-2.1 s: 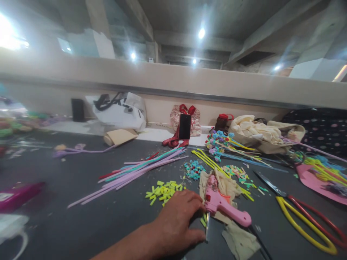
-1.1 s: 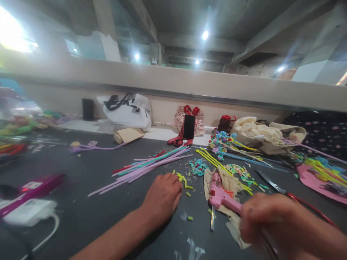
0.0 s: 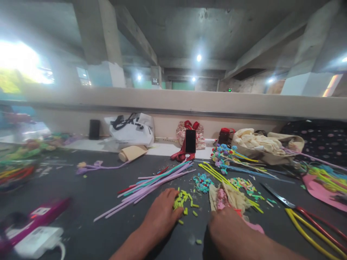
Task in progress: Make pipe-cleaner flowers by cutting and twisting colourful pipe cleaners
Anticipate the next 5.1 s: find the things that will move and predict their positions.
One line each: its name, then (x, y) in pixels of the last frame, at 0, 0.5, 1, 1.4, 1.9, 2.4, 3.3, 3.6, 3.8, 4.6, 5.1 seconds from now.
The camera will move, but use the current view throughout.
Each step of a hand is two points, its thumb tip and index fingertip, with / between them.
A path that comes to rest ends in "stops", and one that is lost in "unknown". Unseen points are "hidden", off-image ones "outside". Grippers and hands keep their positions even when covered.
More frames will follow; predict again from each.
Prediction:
pink hot glue gun: (222, 203) (222, 203) (222, 203) (222, 203) (222, 203) (242, 213) (267, 203) (266, 205) (276, 194) (298, 196) (301, 194)
beige cloth rag: (230, 197) (230, 197) (230, 197) (230, 197) (230, 197) (230, 197) (234, 203) (231, 209) (231, 210) (228, 214) (242, 218)
pile of cut yellow pipe-cleaner pieces: (183, 200) (180, 201) (183, 207) (183, 207) (169, 206) (162, 211) (169, 207) stops
left hand: (179, 210)/(181, 197) (192, 223)/(199, 212) (217, 245)/(222, 238) (221, 256)/(228, 246) (197, 210)/(200, 197) (192, 200)/(193, 200) (227, 192)/(227, 205) (229, 199)/(223, 205) (219, 204)/(216, 207) (209, 200)/(210, 196) (245, 248)/(248, 232)
right hand: (212, 235)/(213, 245) (226, 239)/(222, 236) (246, 242)/(240, 243) (246, 241)/(239, 242) (243, 243)/(238, 244) (254, 221)/(251, 223) (268, 211)/(254, 200) (269, 214)/(256, 203) (278, 203)/(270, 199) (286, 206)/(277, 202) (287, 203)/(271, 202)

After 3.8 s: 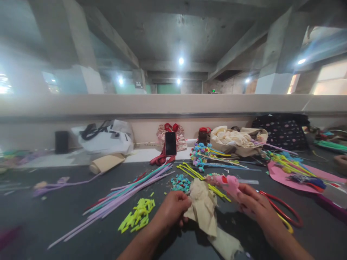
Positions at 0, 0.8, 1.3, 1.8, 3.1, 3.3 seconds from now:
pink hot glue gun: (230, 185) (242, 184) (243, 182) (246, 186) (228, 197) (230, 196)
beige cloth rag: (202, 207) (198, 211) (211, 212) (210, 210) (197, 220) (197, 220)
pile of cut yellow pipe-cleaner pieces: (138, 216) (138, 216) (138, 216) (138, 216) (141, 223) hidden
left hand: (191, 202)/(188, 206) (180, 201)/(183, 197) (211, 241)/(215, 224) (208, 233)/(211, 221) (158, 195)/(162, 192) (164, 202)/(165, 206)
right hand: (238, 192)/(233, 190) (242, 194)/(237, 191) (242, 191)/(231, 193) (246, 190)/(233, 192) (227, 203)/(219, 205) (228, 204)/(223, 214)

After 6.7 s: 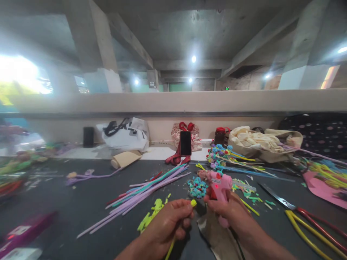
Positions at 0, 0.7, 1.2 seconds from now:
pink hot glue gun: (220, 186) (218, 195) (219, 197)
yellow pipe-cleaner stem with coiled tip: (178, 231) (193, 248) (197, 249)
left hand: (195, 209)/(194, 211) (210, 222)/(205, 228) (206, 227)/(204, 227)
right hand: (208, 202)/(206, 197) (207, 216)/(206, 207) (207, 218)/(205, 213)

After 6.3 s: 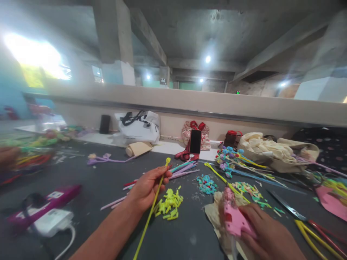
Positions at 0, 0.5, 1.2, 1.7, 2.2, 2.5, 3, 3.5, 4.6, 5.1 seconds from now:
pink hot glue gun: (234, 218) (230, 224) (226, 227) stops
yellow pipe-cleaner stem with coiled tip: (153, 204) (154, 206) (155, 211) (176, 216) (174, 213) (173, 214) (173, 213) (173, 215) (183, 221) (179, 221)
short yellow pipe-cleaner piece: hidden hidden hidden (190, 196) (186, 197) (187, 197) (189, 196) (194, 195) (195, 210) hidden
left hand: (168, 171)/(169, 171) (168, 175)/(168, 176) (172, 179)/(171, 182) (188, 195)/(185, 195) (187, 197)/(184, 195) (188, 197)/(185, 197) (189, 198)/(186, 197) (190, 195)/(188, 202) (192, 226)/(198, 237) (193, 213)/(197, 226)
right hand: (244, 232)/(237, 214) (231, 212)/(224, 205) (182, 185)/(180, 187) (191, 196)/(190, 193) (187, 196)/(187, 197) (187, 196)/(189, 201) (190, 191)/(188, 194) (197, 195)/(197, 201) (198, 207)/(195, 213) (204, 192)/(197, 192)

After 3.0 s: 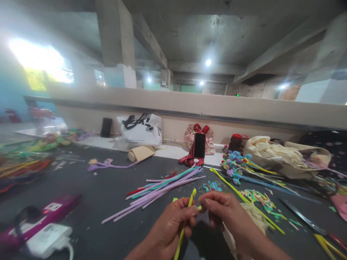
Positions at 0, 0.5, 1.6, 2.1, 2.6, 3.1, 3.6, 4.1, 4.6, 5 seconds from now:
yellow pipe-cleaner stem with coiled tip: (183, 228) (184, 231) (195, 238) (190, 239) (190, 241) (193, 247) (193, 247) (193, 248) (169, 226) (154, 229)
short yellow pipe-cleaner piece: (200, 208) (206, 207) (207, 225) hidden hidden hidden hidden hidden hidden hidden
left hand: (200, 211)/(196, 210) (202, 208)/(199, 216) (206, 243)/(213, 258) (206, 228)/(212, 245) (207, 230)/(214, 250) (211, 241)/outside (212, 240)/outside (209, 239)/outside (190, 196)/(195, 205) (179, 187)/(184, 196)
right hand: (202, 203)/(199, 206) (209, 207)/(209, 214) (210, 221)/(207, 227) (217, 204)/(209, 204) (211, 229)/(202, 208) (210, 239)/(205, 229) (209, 239)/(205, 225) (213, 244)/(207, 229) (219, 198)/(217, 205) (202, 206)/(206, 216)

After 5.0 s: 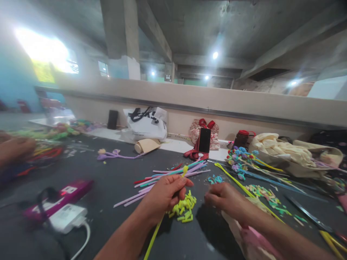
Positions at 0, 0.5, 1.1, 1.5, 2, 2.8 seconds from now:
yellow pipe-cleaner stem with coiled tip: (164, 214) (168, 219) (174, 221) (183, 215) (186, 216) (188, 216)
short yellow pipe-cleaner piece: hidden hidden (202, 197) (205, 202) (207, 206) (207, 204)
left hand: (188, 178)/(192, 186) (192, 183)/(197, 191) (196, 187)/(200, 195) (206, 204)/(201, 205) (210, 204)/(202, 210) (209, 201)/(205, 216)
right hand: (208, 197)/(212, 206) (199, 200)/(195, 204) (206, 200)/(203, 199) (206, 206)/(204, 194) (209, 207)/(208, 209) (208, 201)/(206, 207)

